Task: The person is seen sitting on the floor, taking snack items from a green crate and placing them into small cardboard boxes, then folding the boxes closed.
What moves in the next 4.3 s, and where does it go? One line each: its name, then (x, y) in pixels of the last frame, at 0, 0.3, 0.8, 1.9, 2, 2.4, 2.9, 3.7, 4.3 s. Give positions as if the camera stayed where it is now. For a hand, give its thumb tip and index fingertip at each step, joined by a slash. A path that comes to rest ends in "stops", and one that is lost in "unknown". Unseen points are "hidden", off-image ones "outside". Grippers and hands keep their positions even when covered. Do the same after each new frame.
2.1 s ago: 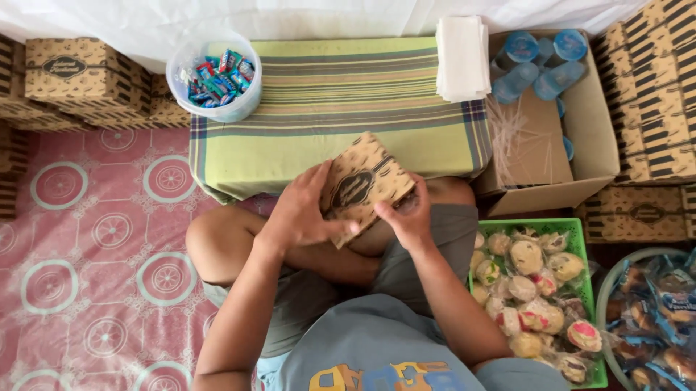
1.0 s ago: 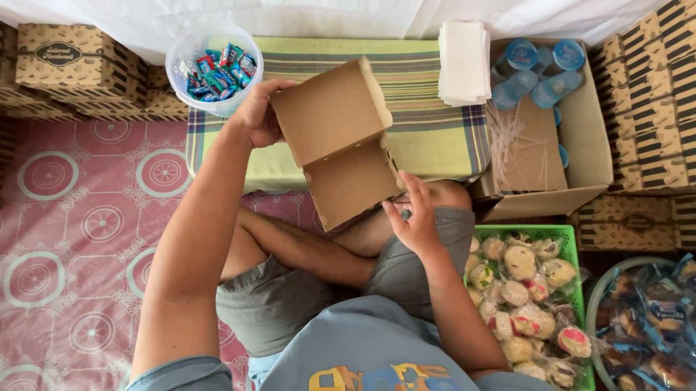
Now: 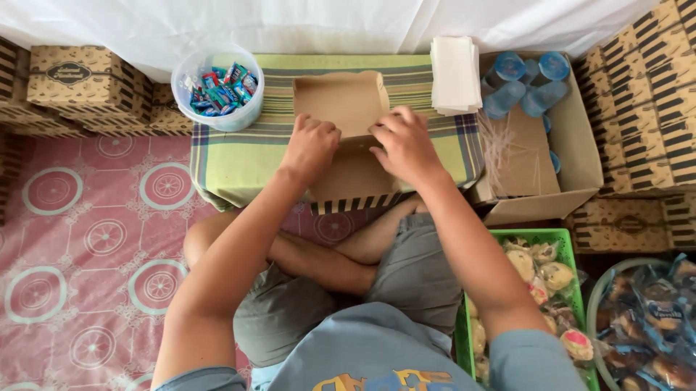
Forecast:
small patterned cardboard snack box: (348, 144) (351, 153) (350, 158) (350, 158) (351, 158) (353, 154) (350, 145) (360, 126) (358, 122)
left hand: (335, 143)/(334, 138) (333, 142)/(333, 147) (341, 142)/(340, 145) (337, 142)/(336, 146) (337, 143)/(334, 147) (318, 137)/(313, 114) (313, 126)/(308, 126) (306, 78)/(303, 61) (359, 188)/(348, 168)
right hand: (372, 150)/(371, 132) (373, 139)/(375, 140) (362, 144)/(366, 141) (367, 143)/(369, 145) (368, 141)/(371, 144) (385, 122)/(384, 112) (381, 120)/(386, 110) (411, 80)/(413, 61) (451, 101)/(465, 86)

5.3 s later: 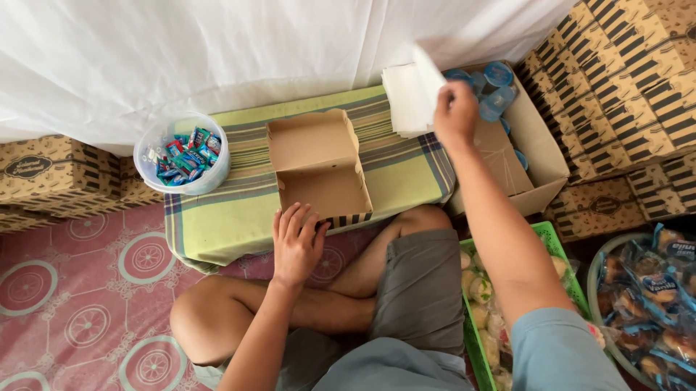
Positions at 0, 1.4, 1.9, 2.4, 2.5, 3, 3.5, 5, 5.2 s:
white paper napkin: (431, 78) (347, 272) (372, 280) (369, 297) (370, 292) (377, 299) (375, 309) (370, 317) (369, 317)
left hand: (330, 222)/(318, 213) (349, 263)/(347, 256) (364, 287)/(361, 279) (354, 279)/(341, 254) (358, 284)/(341, 255) (362, 291)/(343, 257) (371, 289)/(371, 269) (361, 298)/(355, 279) (355, 299)/(356, 286)
right hand: (443, 89)/(441, 91) (382, 333)/(383, 305) (391, 264)/(389, 257) (379, 282)/(382, 276) (382, 277)/(387, 270) (380, 282)/(389, 286) (369, 293)/(373, 289) (363, 290)/(361, 284) (357, 297)/(354, 298)

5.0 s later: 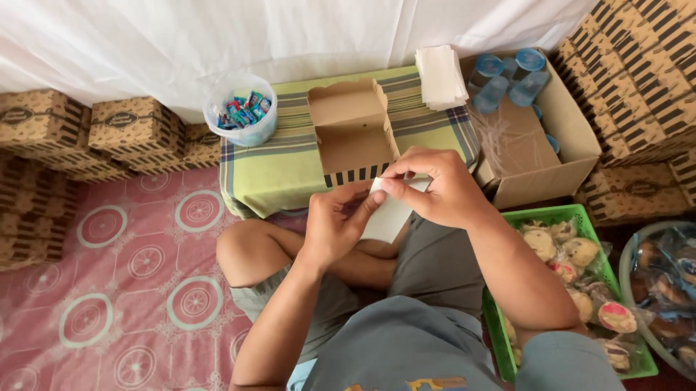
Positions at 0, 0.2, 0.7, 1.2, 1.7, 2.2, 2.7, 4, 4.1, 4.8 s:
white paper napkin: (389, 211) (389, 207) (419, 174) (394, 212) (387, 205) (373, 199) (378, 192) (383, 195) (381, 195) (380, 233)
left hand: (383, 198)/(379, 186) (378, 199)/(380, 190) (364, 221)/(365, 215) (397, 206)/(388, 200) (379, 214)/(376, 201) (374, 219)/(367, 198) (322, 203)/(375, 191) (344, 207)/(345, 200) (344, 206)/(344, 204) (357, 231)/(357, 221)
right hand: (385, 185)/(384, 181) (379, 186)/(377, 186) (432, 145)/(436, 144) (399, 184)/(400, 163) (404, 189)/(400, 184) (397, 199)/(399, 195) (414, 194)/(415, 188) (433, 186)/(431, 187) (432, 187)/(431, 186) (407, 222)/(400, 199)

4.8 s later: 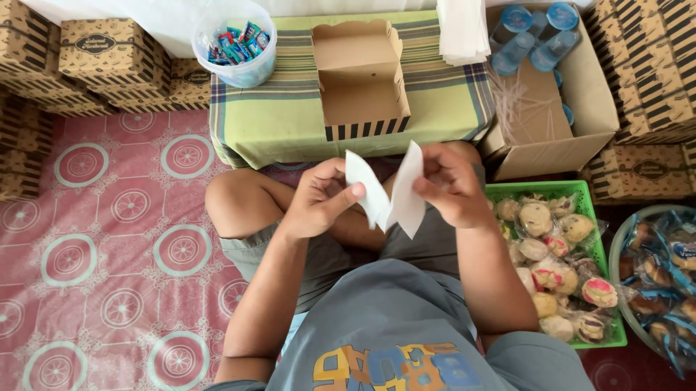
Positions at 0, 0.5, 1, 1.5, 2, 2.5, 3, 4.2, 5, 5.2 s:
white paper napkin: (387, 193) (388, 183) (390, 177) (374, 185) (353, 181) (347, 173) (377, 186) (377, 182) (379, 170) (376, 164)
left hand: (363, 189)/(364, 179) (383, 180)/(380, 171) (382, 179)/(365, 149) (370, 169)/(363, 167) (342, 152)/(338, 153) (335, 147)/(330, 151) (374, 176)/(363, 169) (340, 171)/(347, 173) (357, 182)/(351, 167) (348, 184)/(343, 170)
right hand: (417, 183)/(411, 159) (399, 174)/(386, 164) (394, 164)/(397, 182) (389, 169)/(393, 178) (374, 203)/(376, 197) (375, 208)/(376, 207) (387, 173)/(383, 164) (409, 167)/(396, 170) (432, 154)/(414, 155) (433, 160)/(415, 163)

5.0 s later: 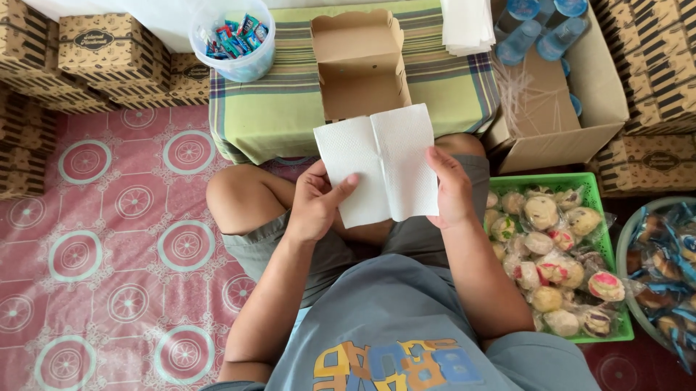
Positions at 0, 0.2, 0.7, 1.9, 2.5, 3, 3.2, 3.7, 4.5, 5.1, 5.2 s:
white paper napkin: (380, 166) (376, 160) (356, 211) (363, 72) (356, 78) (357, 84) (359, 82) (364, 85) (363, 94) stops
left hand: (357, 179)/(351, 163) (348, 181)/(343, 166) (337, 184)/(329, 188) (340, 91)/(313, 44) (371, 87)/(354, 103) (376, 141)/(350, 116) (374, 143)/(348, 116) (338, 68)/(348, 31) (336, 55)/(344, 34) (332, 60)/(340, 39) (332, 59)/(339, 41)
right hand: (434, 149)/(415, 150) (435, 155)/(416, 158) (428, 228)/(428, 145) (389, 59)/(396, 49) (383, 76)/(382, 66) (377, 74)/(381, 65) (384, 66)/(384, 63) (386, 60)/(387, 59) (393, 52)/(381, 31) stops

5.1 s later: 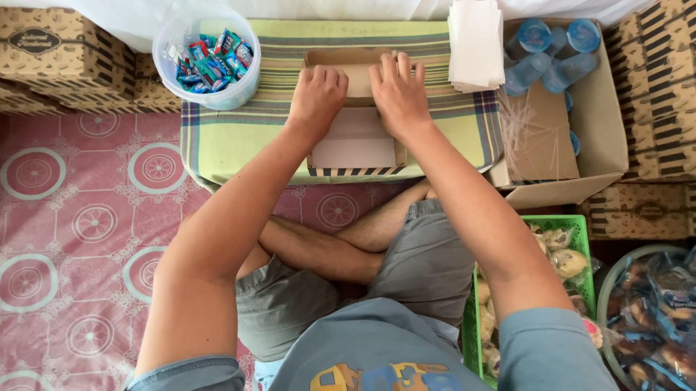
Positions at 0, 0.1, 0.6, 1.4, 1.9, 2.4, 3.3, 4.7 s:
white paper napkin: (355, 138) (354, 138) (354, 138) (351, 136) (350, 134) (356, 135) (369, 137) (355, 136)
left hand: (322, 95)/(332, 74) (322, 94)/(331, 77) (320, 98)/(331, 75) (318, 96)/(330, 77) (322, 94)/(330, 73) (337, 127)/(353, 58) (360, 128)/(363, 122) (293, 223)/(273, 198)
right hand: (392, 92)/(380, 73) (394, 93)/(381, 71) (392, 94)/(381, 78) (318, 199)/(343, 169) (322, 193)/(355, 171) (335, 206)/(366, 175) (342, 212)/(368, 171) (518, 109)/(537, 93)

